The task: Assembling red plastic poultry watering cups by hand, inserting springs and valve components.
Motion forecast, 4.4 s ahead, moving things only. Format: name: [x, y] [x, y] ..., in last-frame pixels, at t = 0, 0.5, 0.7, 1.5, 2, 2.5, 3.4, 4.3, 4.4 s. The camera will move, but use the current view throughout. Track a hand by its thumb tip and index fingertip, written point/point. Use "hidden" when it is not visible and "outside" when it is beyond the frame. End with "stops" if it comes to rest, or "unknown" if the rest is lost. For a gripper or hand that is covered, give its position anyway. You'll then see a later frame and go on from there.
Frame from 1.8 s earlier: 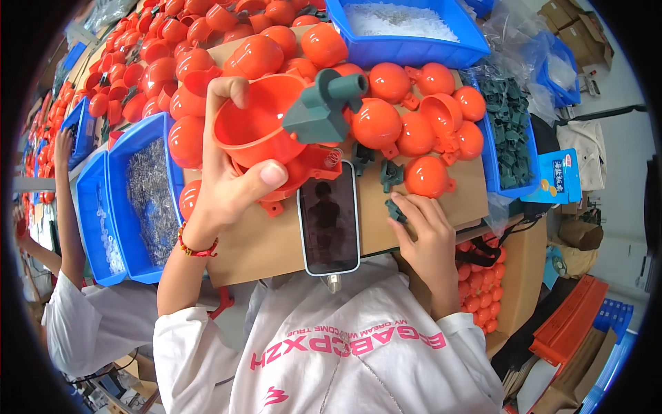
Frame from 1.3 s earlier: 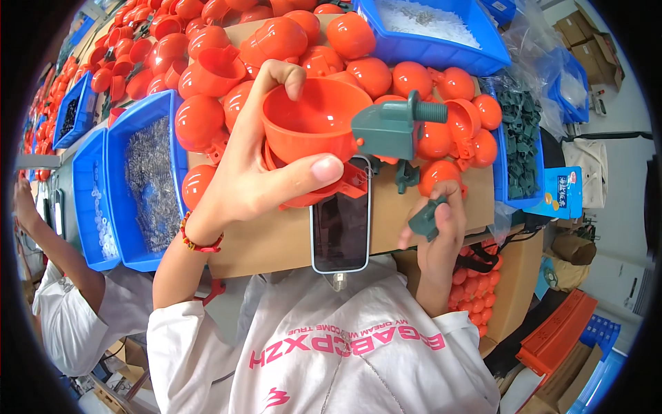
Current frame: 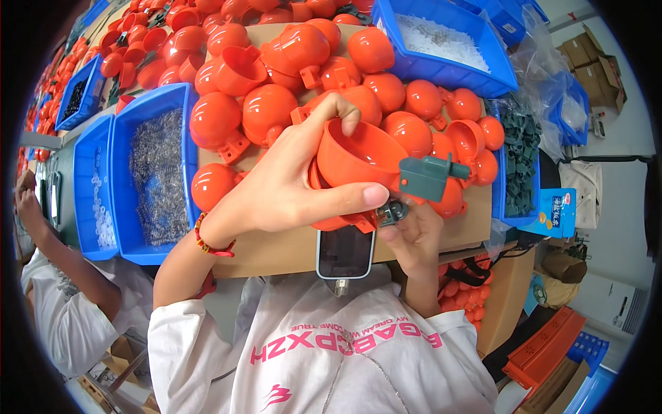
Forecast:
stacked red cups with green valve: [359, 164] [359, 167] [359, 168] [335, 137] [333, 135] [340, 128] hidden hidden hidden
green plastic valve housing: [392, 212] [391, 215] [388, 213] [373, 184] [367, 191] [387, 170] hidden hidden hidden
red plastic watering cup: [361, 105] [361, 105] [361, 105] [361, 105] [361, 105] [361, 105] [361, 105] [376, 111] [380, 106]
left hand: [381, 195]/[350, 136] [383, 201]/[351, 140] [383, 205]/[349, 138] [361, 132]/[334, 110] [348, 118]/[347, 100] [363, 143]/[354, 86] [372, 30]/outside [354, 130]/[380, 95] [359, 127]/[381, 89]
right hand: [380, 233]/[385, 181] [377, 229]/[382, 186] [371, 220]/[379, 186] [352, 193]/[355, 157] [346, 192]/[349, 167] [433, 204]/[447, 172] [461, 233]/[461, 220] [433, 212]/[440, 191] [436, 214]/[443, 193]

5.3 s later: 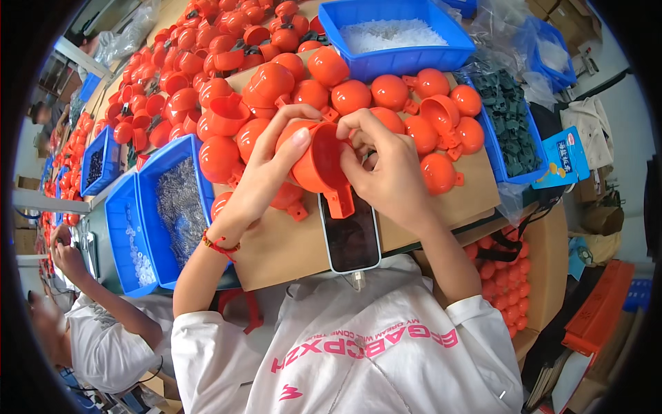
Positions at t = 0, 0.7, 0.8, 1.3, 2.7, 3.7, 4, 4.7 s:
red plastic watering cup: [295, 150] [305, 194] [306, 198] [294, 176] [310, 175] [313, 180] [316, 179] [321, 179]
red plastic watering cup: [325, 158] [315, 165] [311, 168] [267, 139] [286, 147] [296, 152] stops
left hand: [303, 126]/[317, 120] [319, 211]/[324, 131] [320, 211]/[322, 136] [285, 174]/[272, 119] [317, 178]/[297, 129] [321, 185]/[308, 132] stops
right hand: [345, 149]/[349, 135] [325, 136]/[320, 131] [319, 135]/[315, 132] [324, 175]/[317, 135] [369, 49]/[370, 45] [383, 47]/[385, 36] [378, 34]/[380, 30] [393, 21]/[396, 20]

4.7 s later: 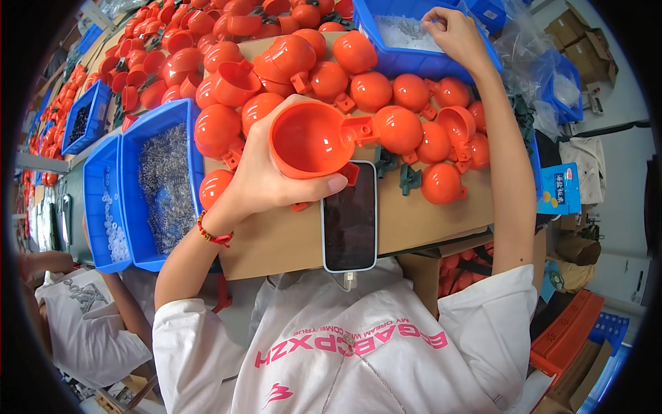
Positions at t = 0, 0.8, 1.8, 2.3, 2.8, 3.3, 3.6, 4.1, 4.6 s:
red plastic watering cup: [333, 173] [327, 200] hidden hidden [317, 196] [326, 191] [330, 182] [338, 190] [340, 193]
red plastic watering cup: [311, 139] [313, 158] [325, 172] [323, 171] [309, 156] [306, 148] [302, 143] [308, 151] [309, 154]
small white valve pin: hidden hidden hidden hidden [374, 172] [374, 146] [366, 125] [372, 138] [374, 141]
small white valve pin: hidden hidden hidden hidden hidden hidden [387, 185] [360, 192] hidden
left hand: [340, 185]/[331, 123] [333, 219]/[343, 144] [343, 220]/[347, 145] [339, 219]/[345, 145] [320, 213]/[343, 148] [331, 199]/[334, 126] [337, 193]/[326, 117] [334, 205]/[333, 127] [334, 208]/[334, 127]
right hand: [427, 23]/[429, 22] [352, 124]/[344, 121] [397, 169]/[380, 166] [379, 163]/[366, 133] [356, 152]/[359, 125] [390, 147]/[390, 137] [397, 190]/[398, 180] [364, 199]/[366, 191] [351, 195]/[352, 166]

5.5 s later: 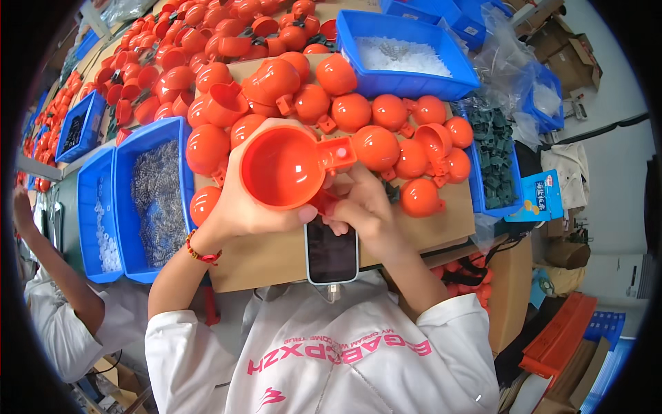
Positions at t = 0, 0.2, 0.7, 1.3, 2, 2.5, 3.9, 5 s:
red plastic watering cup: [319, 202] [319, 199] [319, 202] [326, 217] [329, 218] [334, 218] [326, 206] [326, 207]
red plastic watering cup: [282, 167] [281, 165] [286, 168] [299, 184] [306, 182] [311, 184] [300, 174] [299, 173]
small white valve pin: [340, 152] [340, 151] [343, 155] [352, 177] [359, 177] [360, 176] [351, 166] [351, 164]
small metal spring: hidden hidden hidden hidden hidden [379, 171] [355, 162] [354, 160]
left hand: [313, 217]/[309, 143] [313, 213]/[307, 141] [312, 216]/[310, 145] [325, 231]/[326, 165] [327, 230]/[331, 166] [330, 227]/[329, 164] [324, 221]/[321, 156] [323, 221]/[319, 156]
right hand: [332, 207]/[321, 170] [330, 207]/[324, 182] [331, 202]/[330, 188] [385, 124]/[371, 113] [428, 55]/[430, 50] [390, 175]/[379, 160] [411, 41]/[396, 26] [399, 68]/[399, 61]

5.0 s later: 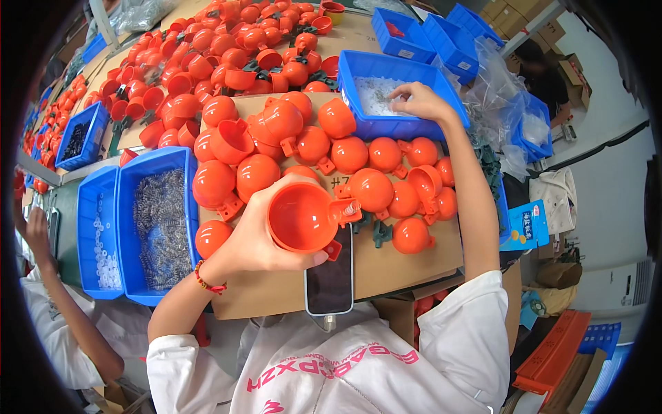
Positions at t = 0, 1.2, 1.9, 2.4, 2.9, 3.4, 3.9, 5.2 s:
green plastic valve housing: [382, 234] [382, 234] [382, 234] [368, 240] [380, 246] [384, 241] [376, 245] [348, 259]
small metal spring: hidden [336, 242] [336, 245] [335, 244] [335, 246] [335, 251] [335, 256] hidden
left hand: [324, 260]/[321, 201] [322, 256]/[322, 194] [322, 247]/[320, 190] [320, 244]/[318, 188] [322, 247]/[318, 188] [323, 251]/[320, 192] [326, 256]/[327, 197] [334, 256]/[325, 202]
right hand: [394, 107]/[394, 100] [362, 256]/[349, 238] [378, 249]/[383, 228] [372, 254]/[373, 236] [380, 249]/[383, 239] [383, 250]/[395, 235] [374, 250]/[384, 236] [339, 263]/[349, 234]

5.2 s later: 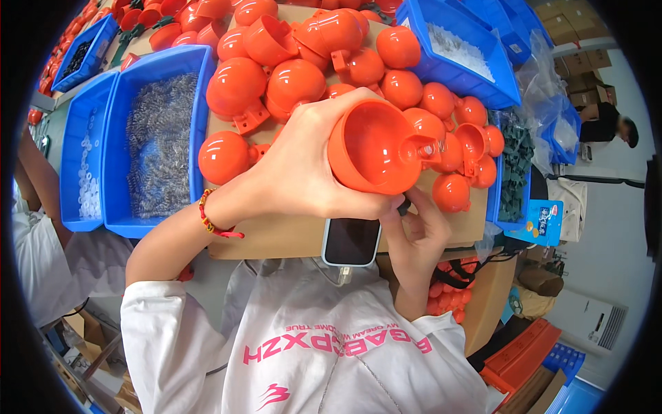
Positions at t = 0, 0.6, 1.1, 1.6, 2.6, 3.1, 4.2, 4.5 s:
red plastic watering cup: hidden hidden [341, 182] [342, 147] [318, 116] [294, 196] [369, 190] [369, 189]
red plastic watering cup: [374, 147] [368, 127] [356, 113] [347, 108] [313, 72] [290, 149] [394, 140] [390, 136]
green plastic valve housing: [402, 205] [388, 201] [369, 196] [385, 170] [346, 136] [324, 200] [398, 198] [399, 198]
green plastic valve housing: [405, 163] [405, 163] [405, 163] [405, 163] [405, 163] hidden [412, 194] [415, 207]
small metal spring: [428, 150] [425, 129] [411, 117] hidden hidden hidden hidden hidden
left hand: [389, 197]/[390, 129] [393, 178]/[388, 115] [388, 154]/[374, 115] [376, 159]/[364, 100] [331, 110]/[317, 63] [310, 188]/[293, 115] [404, 188]/[405, 136] [405, 188]/[403, 132]
right hand: [378, 208]/[396, 176] [361, 201]/[375, 167] [355, 191]/[359, 165] [498, 103]/[498, 88] [477, 178]/[479, 165] [389, 171]/[390, 167] [415, 191]/[418, 178] [408, 216]/[416, 194]

